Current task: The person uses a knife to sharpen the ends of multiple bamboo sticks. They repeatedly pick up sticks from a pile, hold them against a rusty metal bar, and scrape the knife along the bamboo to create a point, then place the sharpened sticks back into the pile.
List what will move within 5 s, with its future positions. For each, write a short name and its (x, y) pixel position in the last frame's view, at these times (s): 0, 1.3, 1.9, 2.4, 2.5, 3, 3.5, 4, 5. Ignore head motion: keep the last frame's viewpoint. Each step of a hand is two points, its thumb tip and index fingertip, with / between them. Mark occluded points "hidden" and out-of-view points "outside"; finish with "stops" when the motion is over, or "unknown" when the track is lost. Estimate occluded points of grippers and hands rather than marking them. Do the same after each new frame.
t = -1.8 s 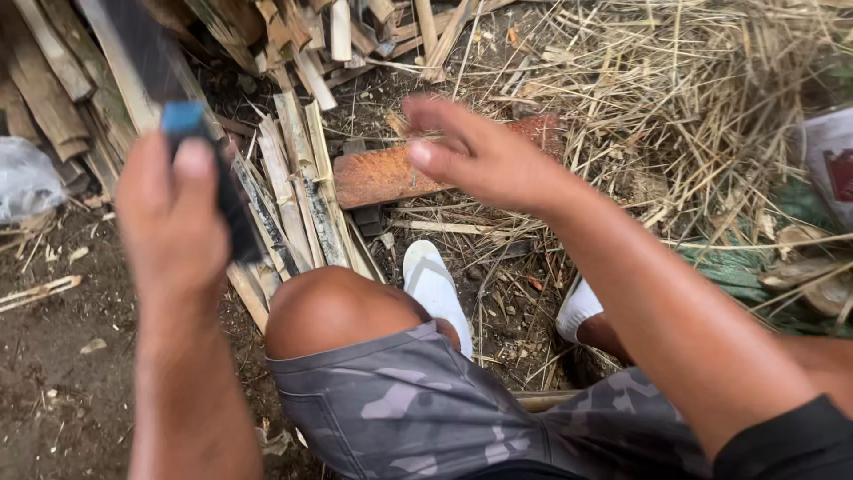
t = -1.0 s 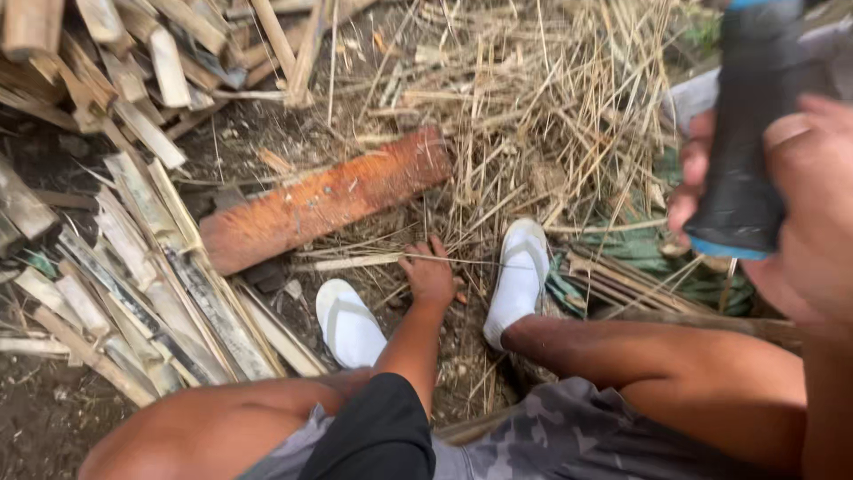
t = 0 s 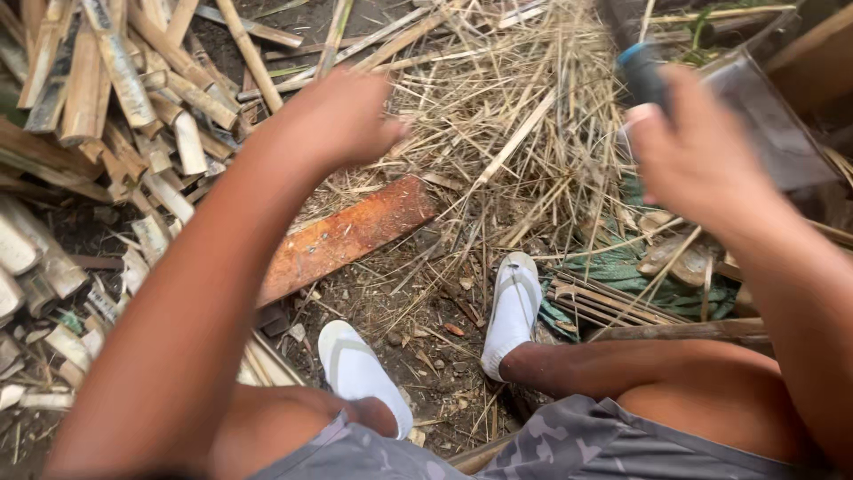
long knife with black and blue handle: (621, 29) (555, 154) (634, 189) (755, 179) (845, 59) (395, 190) (364, 253) (410, 244) (429, 223)
bamboo strip with dark mottled inner face: (174, 424) (174, 424) (174, 424) (174, 424) (174, 424) (174, 424) (148, 416) (144, 431) (157, 311)
heap of thin bamboo shavings: (520, 127) (550, 132) (563, 152) (623, 163) stops
thin pale bamboo offcut: (516, 139) (567, 129) (609, 128) (609, 128) (609, 128) hidden hidden hidden hidden
left hand: (401, 134)/(369, 120) (202, 289)/(175, 243) outside/(215, 477) outside outside outside/(261, 477) (299, 460)/(287, 456) outside (109, 372)/(100, 322)
right hand: (645, 123)/(650, 92) (602, 166)/(616, 156) (694, 205)/(723, 187) (770, 220)/(785, 201) (734, 200)/(752, 180) (458, 314)/(472, 276) (395, 285)/(403, 264) (455, 288)/(473, 287) (472, 310)/(478, 292)

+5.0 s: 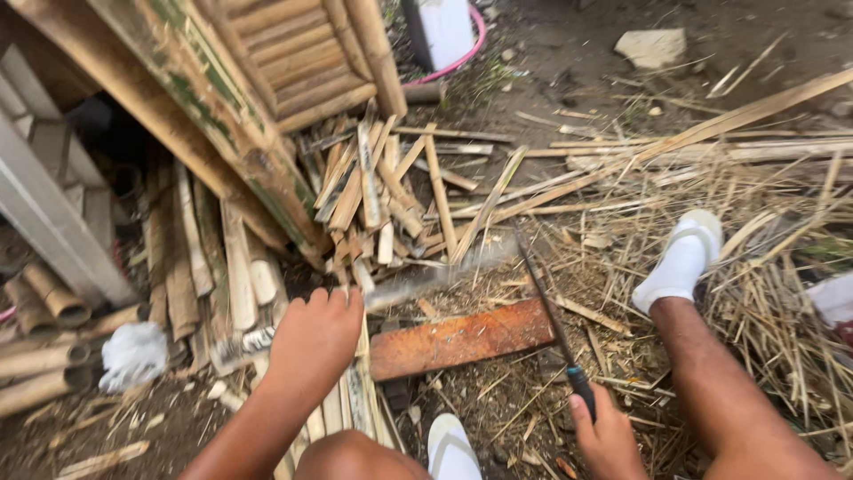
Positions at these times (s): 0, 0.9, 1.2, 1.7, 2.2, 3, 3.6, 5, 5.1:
long knife with black and blue handle: (549, 313) (496, 349) (471, 288) (475, 339) (472, 365) (456, 328) (490, 332) (373, 298) (453, 334)
bamboo strip with dark mottled inner face: (373, 301) (418, 313) (455, 320) (484, 335) (479, 339) (385, 320) (354, 318) (375, 285) (373, 286)
left hand: (343, 325)/(349, 295) (345, 268)/(373, 270) (410, 319)/(430, 331) (447, 347)/(450, 356) (420, 352)/(436, 364) (272, 279)/(299, 287) (241, 286)/(263, 281) (277, 238)/(308, 252) (280, 236)/(310, 250)
right hand: (576, 400)/(583, 389) (538, 447)/(548, 432) (559, 475)/(564, 427) outside/(556, 444) outside/(546, 456) (479, 413)/(492, 400) (502, 382)/(517, 387) (488, 449)/(482, 432) (486, 396)/(490, 406)

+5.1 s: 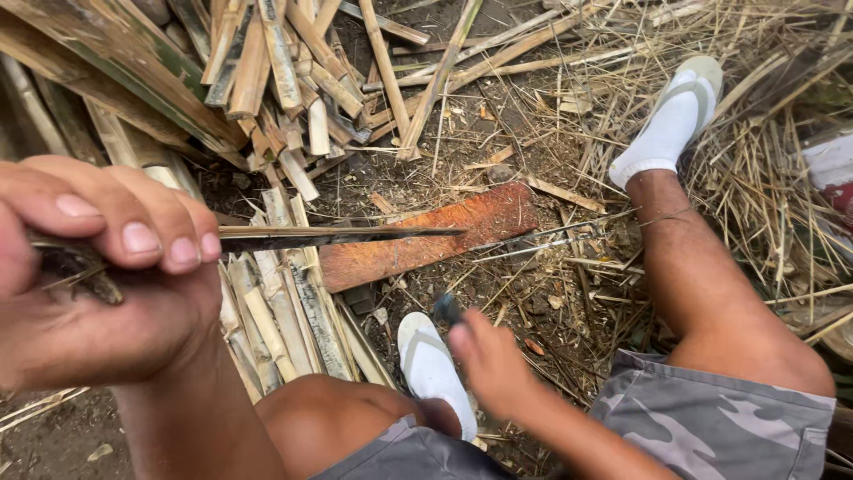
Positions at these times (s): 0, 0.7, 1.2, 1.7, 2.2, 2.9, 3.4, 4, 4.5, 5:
long knife with black and blue handle: (407, 260) (394, 245) (430, 244) (411, 244) (356, 257) (345, 282) (432, 256) (486, 259) (483, 258) (529, 236)
bamboo strip with dark mottled inner face: (273, 236) (245, 277) (241, 272) (254, 265) (221, 287) (217, 305) (216, 318) (285, 172) (153, 219) (275, 186)
left hand: (7, 226)/(96, 234) (54, 290)/(89, 262) (90, 262)/(81, 270) (128, 245)/(110, 274) outside/(56, 315) (7, 331)/(100, 310) (40, 314)/(117, 299) (348, 204)/(329, 188) (76, 265)/(57, 257) (377, 208)/(373, 206)
right hand: (452, 327)/(458, 332) (471, 356)/(471, 351) (477, 325)/(482, 332) (473, 337)/(478, 343) (464, 363)/(466, 355) (445, 367)/(447, 361) (453, 336)/(460, 346) (497, 328)/(492, 350) (508, 325)/(512, 346) (541, 311)/(531, 331)

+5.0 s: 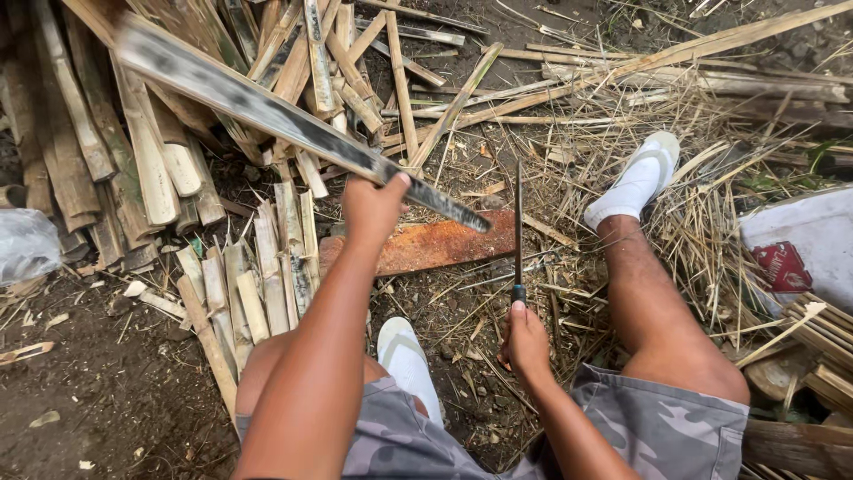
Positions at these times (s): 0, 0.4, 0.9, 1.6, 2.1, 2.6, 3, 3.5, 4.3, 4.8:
long knife with black and blue handle: (518, 237) (472, 251) (394, 242) (449, 236) (411, 232) (456, 236) (465, 236) (450, 238) (405, 206) (468, 236)
bamboo strip with dark mottled inner face: (320, 140) (324, 157) (385, 188) (365, 197) (355, 197) (342, 162) (340, 140) (312, 138) (344, 128) (350, 141)
left hand: (404, 178)/(398, 179) (182, 83)/(223, 88) (306, 160)/(278, 194) (254, 170)/(217, 193) (204, 153)/(209, 179) (209, 87)/(214, 112) (226, 42)/(228, 67) (197, 36)/(207, 65) (244, 59)/(254, 93) (231, 66)/(244, 100)
right hand: (519, 303)/(507, 322) (493, 311)/(504, 309) (456, 332)/(456, 324) (468, 300)/(473, 315) (453, 309)/(462, 307) (459, 281)/(466, 294) (468, 270)/(471, 286) (470, 290)/(476, 304) (473, 312)/(471, 317) (478, 287)/(482, 305)

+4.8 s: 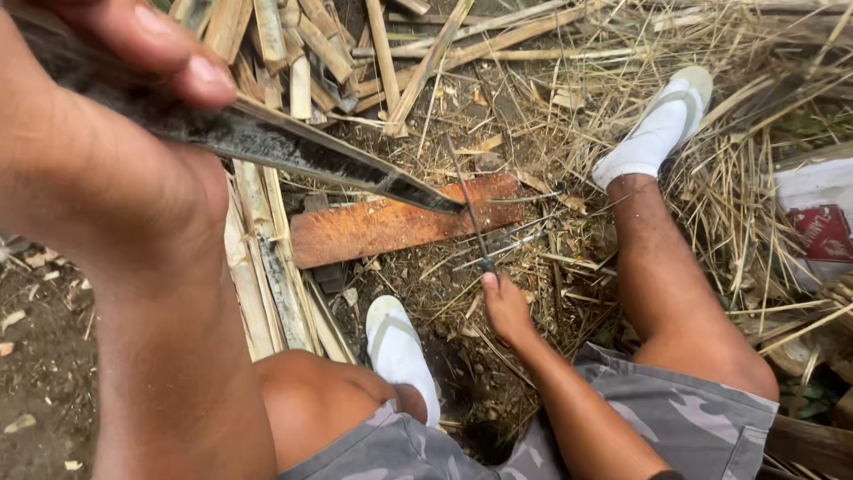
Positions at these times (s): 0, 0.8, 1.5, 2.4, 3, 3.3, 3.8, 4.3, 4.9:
long knife with black and blue handle: (471, 211) (464, 211) (420, 144) (408, 190) (423, 193) (440, 194) (451, 198) (453, 192) (471, 196)
bamboo strip with dark mottled inner face: (287, 144) (269, 137) (314, 91) (251, 152) (261, 160) (250, 152) outside hidden hidden
bamboo strip with pale inner face: hidden hidden hidden hidden hidden hidden hidden (237, 361) (145, 377)
left hand: (71, 60)/(109, 109) (47, 44)/(95, 99) (109, 67)/(151, 124) outside/(37, 126) outside/(31, 140) outside (18, 47)/outside (296, 364)/(275, 373) (130, 369)/(171, 336)
right hand: (483, 271)/(488, 287) (492, 287)/(497, 303) (483, 290)/(481, 296) (445, 259)/(452, 266) (451, 252)/(459, 260) (460, 257)/(467, 267) (477, 257)/(485, 269) (475, 248)/(486, 268) (495, 248)/(511, 258)

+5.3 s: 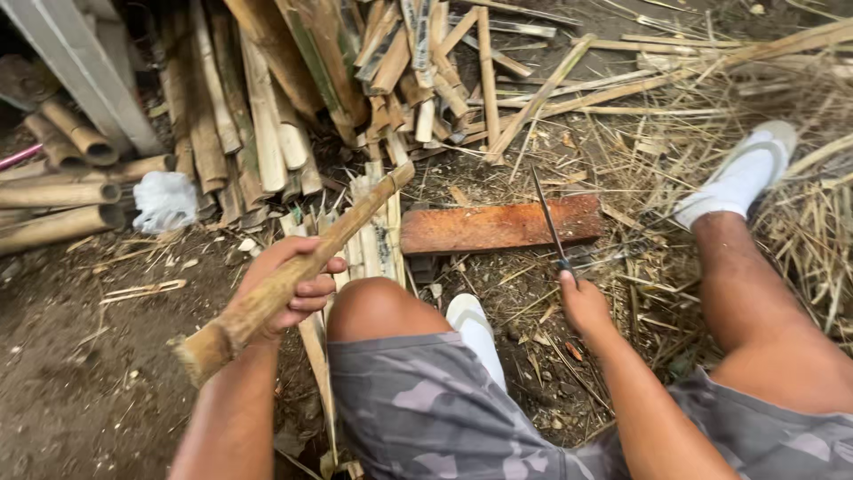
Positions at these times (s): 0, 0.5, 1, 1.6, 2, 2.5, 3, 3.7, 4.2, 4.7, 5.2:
long knife with black and blue handle: (549, 223) (515, 201) (528, 205) (486, 184) (471, 192) (479, 195) (498, 174) (521, 184) (512, 198) (523, 203) (512, 207)
bamboo strip with pale inner face: (304, 267) (465, 221) (484, 164) (537, 141) (507, 142) (460, 150) (429, 141) (441, 102) (432, 79) (442, 86) (444, 73)
left hand: (310, 240)/(335, 246) (484, 233)/(489, 198) (392, 124)/(399, 117) (415, 112)/(442, 149) (373, 95)/(404, 131) (327, 114)/(350, 140) (288, 78)/(313, 97) (328, 49)/(353, 62) (319, 21)/(348, 31) outside/(359, 8) outside
right hand: (563, 273)/(567, 294) (559, 269)/(565, 275) (548, 268)/(560, 280) (533, 294)/(536, 281) (519, 310)/(526, 294) (506, 256)/(518, 266) (515, 236)/(526, 247) (530, 227)/(539, 242) (530, 257)/(535, 270) (538, 254)/(543, 261) (538, 279)/(544, 287)

